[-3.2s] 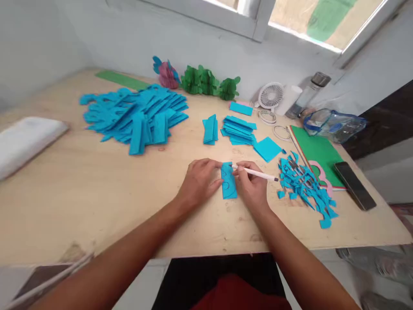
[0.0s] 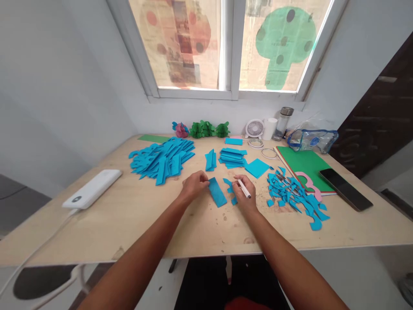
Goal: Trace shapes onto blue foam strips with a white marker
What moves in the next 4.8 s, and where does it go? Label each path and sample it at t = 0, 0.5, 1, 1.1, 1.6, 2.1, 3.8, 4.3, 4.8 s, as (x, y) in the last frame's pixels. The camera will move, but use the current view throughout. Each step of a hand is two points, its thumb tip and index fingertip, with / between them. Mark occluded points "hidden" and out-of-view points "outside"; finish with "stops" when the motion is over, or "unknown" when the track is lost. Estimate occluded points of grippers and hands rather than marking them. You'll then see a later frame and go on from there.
blue foam strip: (217, 192) (180, 160) stops
blue foam strip: (210, 160) (210, 160) (214, 163) stops
left hand: (208, 180)/(206, 182) (203, 167)/(202, 165) (207, 172)/(208, 174) (209, 177)/(210, 179) (214, 179)/(212, 178) (215, 184)/(216, 179) (215, 181)/(215, 176) stops

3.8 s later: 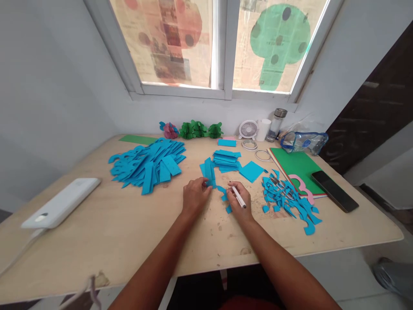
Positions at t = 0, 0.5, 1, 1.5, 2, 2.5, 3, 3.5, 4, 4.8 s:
left hand: (208, 188)/(209, 183) (208, 187)/(208, 184) (209, 186)/(210, 182) (209, 184)/(208, 181) (212, 184)/(211, 185) (211, 185)/(209, 186) (209, 185)/(209, 187) (206, 187)/(208, 187) (208, 183)/(207, 178) (203, 180)/(204, 183)

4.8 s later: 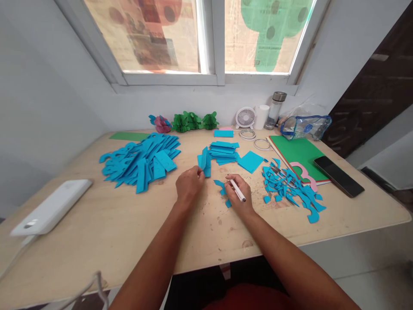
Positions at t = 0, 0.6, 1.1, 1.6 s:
blue foam strip: (205, 160) (187, 164) (213, 187) (218, 193)
blue foam strip: hidden (188, 167) (213, 188) (219, 193)
left hand: (199, 174)/(201, 176) (179, 169)/(180, 170) (201, 188)/(202, 178) (202, 186)/(204, 184)

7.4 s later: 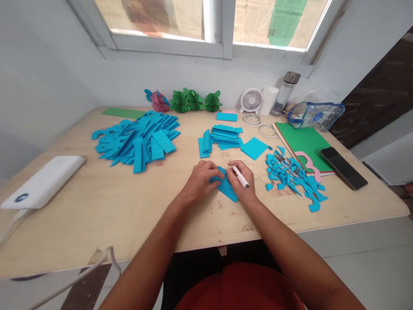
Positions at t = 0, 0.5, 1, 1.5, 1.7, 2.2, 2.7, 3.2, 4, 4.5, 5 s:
blue foam strip: (226, 188) (226, 188) (226, 187) (225, 186) (225, 187) (224, 179) (223, 184) (222, 185) (220, 181) stops
blue foam strip: (226, 189) (226, 189) (226, 188) (225, 187) (226, 188) (225, 180) (225, 184) (223, 185) (221, 181) stops
right hand: (228, 172)/(228, 166) (228, 172)/(227, 166) (228, 172)/(227, 167) (224, 176)/(222, 171) (224, 178)/(221, 172) (228, 172)/(227, 167) (228, 171)/(228, 166) (225, 173)/(226, 167) stops

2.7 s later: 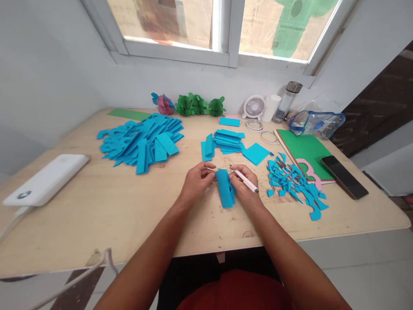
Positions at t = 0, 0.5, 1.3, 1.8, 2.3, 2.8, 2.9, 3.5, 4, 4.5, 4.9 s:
blue foam strip: (225, 189) (224, 189) (223, 185) (223, 185) (222, 184) (221, 182) (221, 182) (220, 181) (220, 182) (216, 182) (186, 156)
blue foam strip: (226, 189) (225, 189) (223, 185) (223, 185) (223, 184) stops
left hand: (218, 173)/(216, 171) (219, 173)/(216, 169) (216, 170)/(213, 167) (216, 170)/(213, 167) (216, 170)/(212, 167) (213, 168)/(209, 166) (213, 168)/(209, 166) (212, 168)/(208, 166) (212, 169)/(208, 166) (207, 168)/(205, 165) (175, 158)/(169, 150)

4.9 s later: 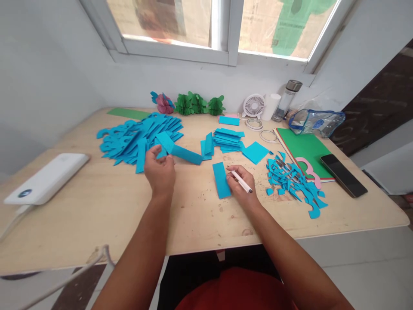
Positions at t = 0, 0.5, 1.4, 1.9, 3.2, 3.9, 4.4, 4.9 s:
white marker: (241, 181) (241, 181) (250, 176) (253, 175) (233, 183) (226, 182) stops
curvy blue template: hidden hidden (233, 178) (234, 176) (220, 185) stops
left hand: (175, 157)/(169, 149) (216, 170)/(212, 166) (211, 174)/(211, 168) (210, 176)/(215, 175) (208, 194)/(215, 185) stops
right hand: (227, 178)/(226, 171) (227, 177)/(226, 171) (236, 171)/(237, 165) (238, 169)/(239, 163) (224, 179)/(221, 173) (223, 177)/(220, 169) (223, 179)/(217, 172) (223, 179)/(216, 173)

